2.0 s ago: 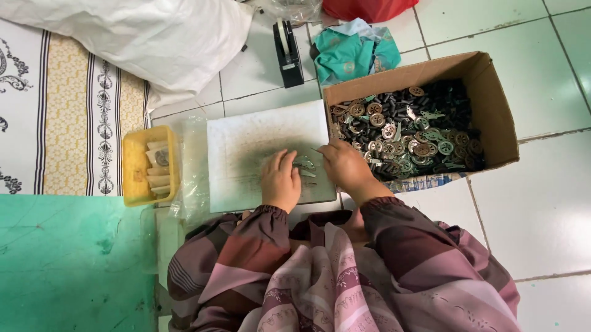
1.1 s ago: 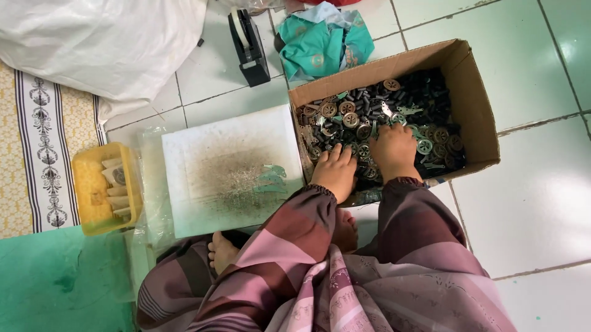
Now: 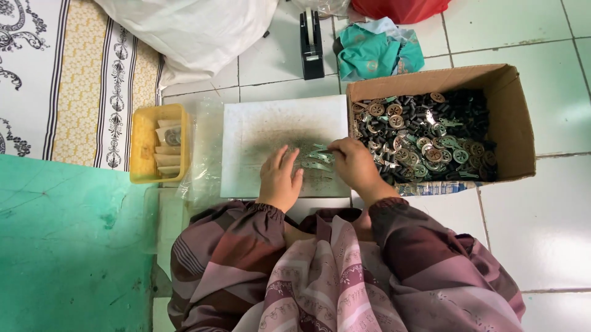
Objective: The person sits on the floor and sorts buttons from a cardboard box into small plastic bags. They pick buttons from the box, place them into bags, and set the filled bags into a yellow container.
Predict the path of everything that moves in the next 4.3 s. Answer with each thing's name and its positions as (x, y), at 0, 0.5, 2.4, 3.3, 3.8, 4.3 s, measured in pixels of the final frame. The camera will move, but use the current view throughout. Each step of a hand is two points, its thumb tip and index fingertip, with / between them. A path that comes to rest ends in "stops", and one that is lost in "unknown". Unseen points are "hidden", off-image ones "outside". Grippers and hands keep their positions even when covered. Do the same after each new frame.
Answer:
flat pointed metal piece: (321, 150) (304, 153) (306, 148) stops
left hand: (299, 170)/(296, 151) (305, 172)/(301, 159) outside/(556, 311) (294, 177)/(297, 167) (295, 182)/(300, 174) (372, 176)/(370, 176)
right hand: (334, 153)/(327, 148) (312, 152)/(314, 153) (366, 142)/(370, 140) (350, 159)/(351, 154) (311, 174)/(310, 173) (398, 159)/(393, 153)

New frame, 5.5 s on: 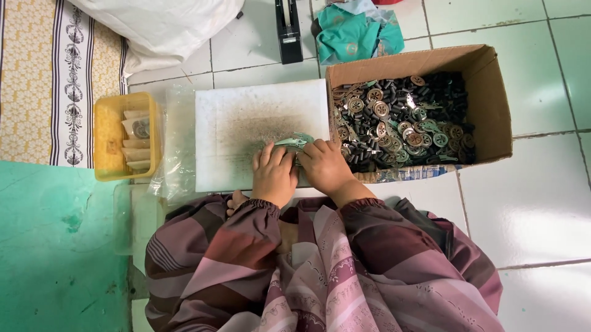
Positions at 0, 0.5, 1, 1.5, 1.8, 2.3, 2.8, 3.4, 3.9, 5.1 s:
left hand: (294, 166)/(291, 155) (351, 166)/(349, 153) (349, 168)/(346, 156) (279, 156)/(279, 137) (291, 159)/(289, 151) (373, 165)/(368, 153) (371, 163)/(372, 151) (295, 157)/(294, 143) (335, 164)/(337, 151) (286, 177)/(284, 160)
right hand: (305, 158)/(305, 158) (352, 136)/(357, 132) (362, 137)/(364, 136) (308, 144)/(310, 140) (306, 153)/(308, 153) (393, 134)/(395, 129) (381, 128)/(382, 123) (308, 148)/(308, 148) (354, 137)/(353, 135) (316, 153)/(311, 142)

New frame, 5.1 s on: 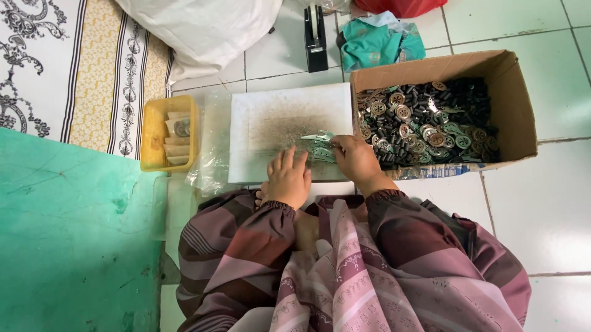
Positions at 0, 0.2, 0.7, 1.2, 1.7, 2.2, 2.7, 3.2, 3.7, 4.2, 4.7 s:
left hand: (309, 169)/(306, 154) (318, 171)/(315, 155) (315, 182)/(313, 168) (276, 196)/(273, 184) (284, 194)/(284, 184) (365, 198)/(368, 186) (418, 191)/(411, 186) (414, 202)/(408, 203) (396, 176)/(396, 165) (304, 176)/(304, 164) (295, 195)/(293, 176)
right hand: (337, 150)/(333, 140) (336, 151)/(332, 144) (371, 145)/(366, 138) (341, 172)/(337, 169) (338, 177)/(335, 173) (419, 154)/(419, 145) (461, 139)/(463, 130) (442, 140)/(440, 135) (408, 144)/(401, 141) (331, 161)/(331, 159) (321, 180)/(317, 177)

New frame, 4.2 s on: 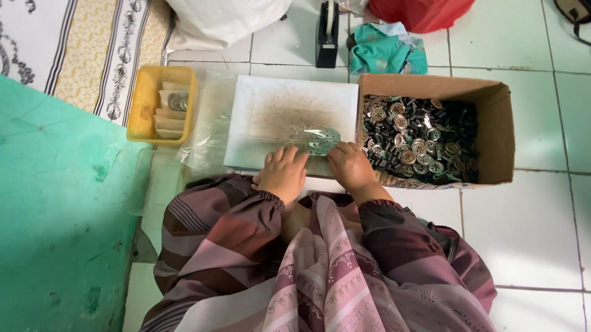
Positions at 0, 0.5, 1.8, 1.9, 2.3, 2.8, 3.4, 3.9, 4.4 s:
small clear plastic bag: hidden hidden (201, 153) (200, 155) (200, 170) (276, 197) (314, 204) (313, 233) (305, 250)
left hand: (305, 168)/(306, 156) (294, 185)/(295, 166) (175, 140)/(187, 144) (177, 141)/(187, 145) (205, 160)/(201, 148) (266, 221)/(261, 221) (297, 199)/(297, 198) (294, 236)/(288, 233) (283, 256)/(274, 267)
right hand: (330, 158)/(329, 155) (319, 174)/(316, 171) (207, 151)/(206, 148) (208, 166)/(200, 160) (220, 211)/(211, 201) (299, 183)/(299, 169) (327, 194)/(330, 195) (326, 224)/(333, 217) (323, 209)/(341, 198)

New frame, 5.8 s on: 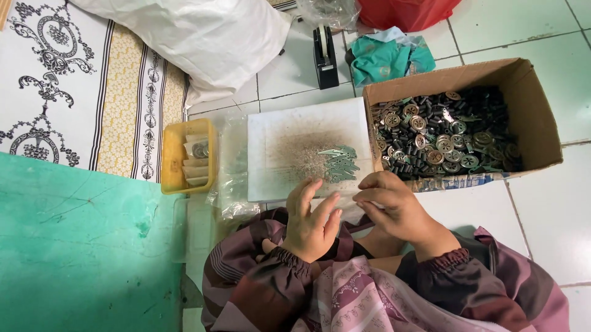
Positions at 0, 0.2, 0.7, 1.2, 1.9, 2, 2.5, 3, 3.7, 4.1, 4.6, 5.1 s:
small clear plastic bag: (344, 201) (340, 210) (334, 221) (334, 222) (341, 218) (343, 221) (342, 221) (328, 232) (296, 223) (304, 221) (309, 224) (299, 211)
left hand: (338, 208)/(337, 192) (336, 210)/(333, 207) (321, 202)/(327, 204) (322, 210)/(328, 203) (324, 213)/(330, 202) (324, 213)/(331, 201) (318, 213)/(327, 198) (309, 221)/(322, 206) (272, 223)/(277, 200) (282, 220)/(287, 197) (285, 218)/(291, 196) (270, 217)/(273, 192)
right hand: (360, 202)/(355, 198) (351, 206)/(346, 205) (341, 219)/(336, 217) (343, 218)/(340, 217) (347, 198)/(347, 181) (349, 195)/(350, 178) (358, 191)/(358, 193) (329, 221)/(325, 220) (344, 189)/(347, 189) (355, 180)/(349, 177) (343, 186)/(334, 184) (335, 188)/(336, 187)

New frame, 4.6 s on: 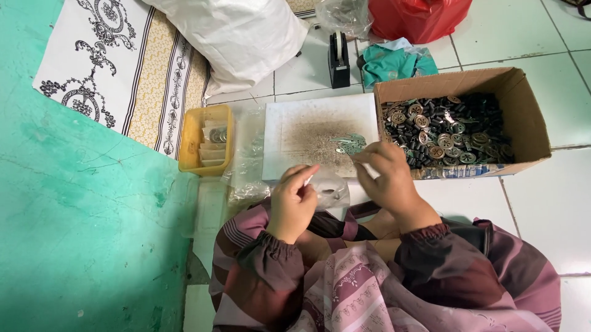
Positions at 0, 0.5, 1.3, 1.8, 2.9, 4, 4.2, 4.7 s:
small clear plastic bag: (329, 192) (323, 177) (327, 194) (326, 182) (321, 193) (315, 186) (319, 190) (321, 179)
flat pointed metal piece: hidden hidden hidden hidden hidden (356, 156) (343, 176) hidden
left hand: (307, 187)/(315, 165) (295, 182)/(302, 157) (308, 186)/(316, 165) (300, 183)/(309, 161) (300, 187)/(306, 166) (292, 189)/(298, 166) (298, 187)/(304, 166) (297, 181)/(304, 158)
right hand: (361, 161)/(354, 158) (346, 176)/(347, 175) (336, 173)/(330, 180) (350, 173)/(359, 159) (350, 178)/(336, 182) (372, 160)/(360, 159) (362, 174)/(344, 178) (372, 142)/(368, 138)

